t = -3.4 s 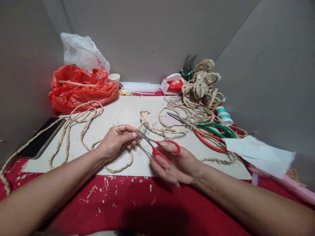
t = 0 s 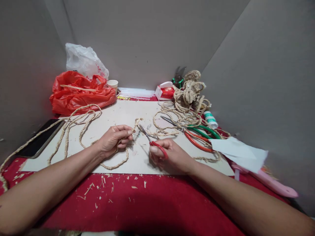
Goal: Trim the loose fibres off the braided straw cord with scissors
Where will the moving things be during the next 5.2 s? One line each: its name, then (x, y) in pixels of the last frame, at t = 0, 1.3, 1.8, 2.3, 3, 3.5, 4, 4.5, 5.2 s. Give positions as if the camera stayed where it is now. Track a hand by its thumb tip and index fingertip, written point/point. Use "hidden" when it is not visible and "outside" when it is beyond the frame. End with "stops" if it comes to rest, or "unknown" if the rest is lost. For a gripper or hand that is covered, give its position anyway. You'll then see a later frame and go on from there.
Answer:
small red-handled scissors: (151, 142) (148, 145) (148, 144) (148, 142) (147, 145) (147, 145) (146, 147) stops
left hand: (134, 134)/(132, 133) (135, 138)/(133, 138) (135, 137)/(134, 136) (135, 137)/(135, 132) (135, 136)/(133, 133) (134, 135)/(131, 134) (135, 137)/(132, 136) (133, 137)/(131, 136) (131, 141)/(132, 141)

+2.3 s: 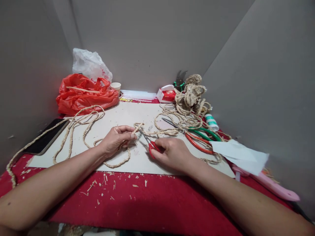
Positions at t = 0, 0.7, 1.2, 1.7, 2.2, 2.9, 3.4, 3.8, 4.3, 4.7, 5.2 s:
small red-handled scissors: (150, 142) (148, 145) (148, 145) (147, 148) (146, 147) (146, 148) (147, 150) (148, 152) (151, 148) stops
long braided straw cord: (135, 132) (134, 132) (133, 131) (135, 133) (133, 131) (134, 135) (135, 138) (136, 142) (138, 139) (137, 138) (135, 137)
left hand: (137, 137)/(136, 133) (136, 136)/(134, 133) (136, 135)/(133, 134) (137, 137)/(134, 137) (135, 137)/(133, 136) (133, 141)/(133, 141) (133, 142)/(133, 144) (133, 144)/(135, 145) (137, 143)/(137, 143) (136, 142)/(139, 144) (132, 141)/(136, 142)
right hand: (152, 149)/(161, 155) (151, 151)/(159, 157) (150, 151)/(159, 156) (150, 153)/(157, 158) (150, 154)/(158, 159) (151, 155)/(158, 159) (152, 156)/(158, 160) (152, 158)/(161, 160) (155, 154)/(163, 159) stops

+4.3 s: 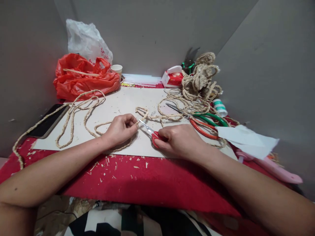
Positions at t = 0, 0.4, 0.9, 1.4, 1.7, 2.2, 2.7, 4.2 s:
small red-handled scissors: (152, 132) (151, 130) (151, 131) (150, 127) (148, 128) (149, 128) (151, 126) (152, 125)
long braided straw cord: (139, 123) (139, 122) (136, 121) (134, 116) (130, 114) (132, 112) (136, 114) (138, 114)
left hand: (138, 127)/(138, 127) (137, 126)/(140, 128) (134, 125)/(137, 127) (135, 118)/(136, 121) (133, 116)/(133, 116) (132, 111)/(131, 122) (137, 113)/(137, 120) (140, 116)/(137, 117)

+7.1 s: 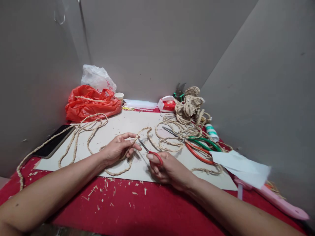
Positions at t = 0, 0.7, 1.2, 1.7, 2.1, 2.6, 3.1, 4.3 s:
small red-handled scissors: (149, 152) (150, 153) (166, 139) (183, 130) (172, 131) (162, 150) (155, 157) (157, 153)
long braided straw cord: (136, 137) (135, 138) (139, 139) (149, 155) (148, 150) (138, 140) (143, 143) (142, 144)
left hand: (136, 141)/(136, 138) (136, 143)/(135, 139) (139, 144)/(138, 142) (142, 161)/(140, 164) (150, 157)/(150, 161) (141, 144)/(141, 143) (144, 146)/(145, 146) (147, 149)/(142, 145)
right hand: (147, 155)/(157, 171) (148, 155)/(156, 171) (164, 138)/(155, 149) (178, 126)/(171, 133) (169, 134)/(155, 140) (164, 151)/(165, 172) (160, 156)/(160, 179) (160, 155)/(166, 174)

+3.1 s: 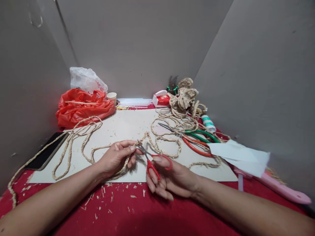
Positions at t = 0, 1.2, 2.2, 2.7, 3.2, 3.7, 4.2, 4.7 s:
small red-handled scissors: (150, 159) (151, 154) (150, 157) (149, 157) (155, 155) (155, 155) (153, 156) (153, 158)
right hand: (154, 157)/(156, 181) (154, 155)/(161, 175) (155, 154)/(162, 180) (153, 156)/(162, 179) (156, 153)/(171, 174) (159, 153)/(165, 179) (154, 154)/(163, 173) (155, 161)/(162, 179)

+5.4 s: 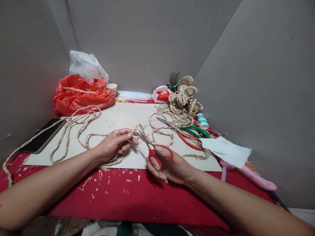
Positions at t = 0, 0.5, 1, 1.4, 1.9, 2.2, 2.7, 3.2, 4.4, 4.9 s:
long braided straw cord: (133, 132) (135, 134) (137, 139) (136, 138) (136, 137) (131, 132) (134, 137) (134, 136) (136, 142) (135, 140)
left hand: (134, 135)/(135, 136) (135, 137)/(137, 139) (139, 143)/(138, 143) (138, 142)/(137, 145) (137, 141)/(138, 143) (133, 133)/(136, 136) (133, 139)/(133, 145) (137, 140)/(135, 137) (137, 142)/(137, 144) (135, 140)/(136, 143)
right hand: (155, 147)/(158, 169) (152, 154)/(162, 157) (151, 155)/(159, 158) (150, 154)/(157, 155) (151, 154)/(159, 160) (151, 153)/(160, 158) (150, 155)/(158, 158) (151, 153)/(159, 159) (152, 155)/(160, 158) (154, 156)/(163, 160)

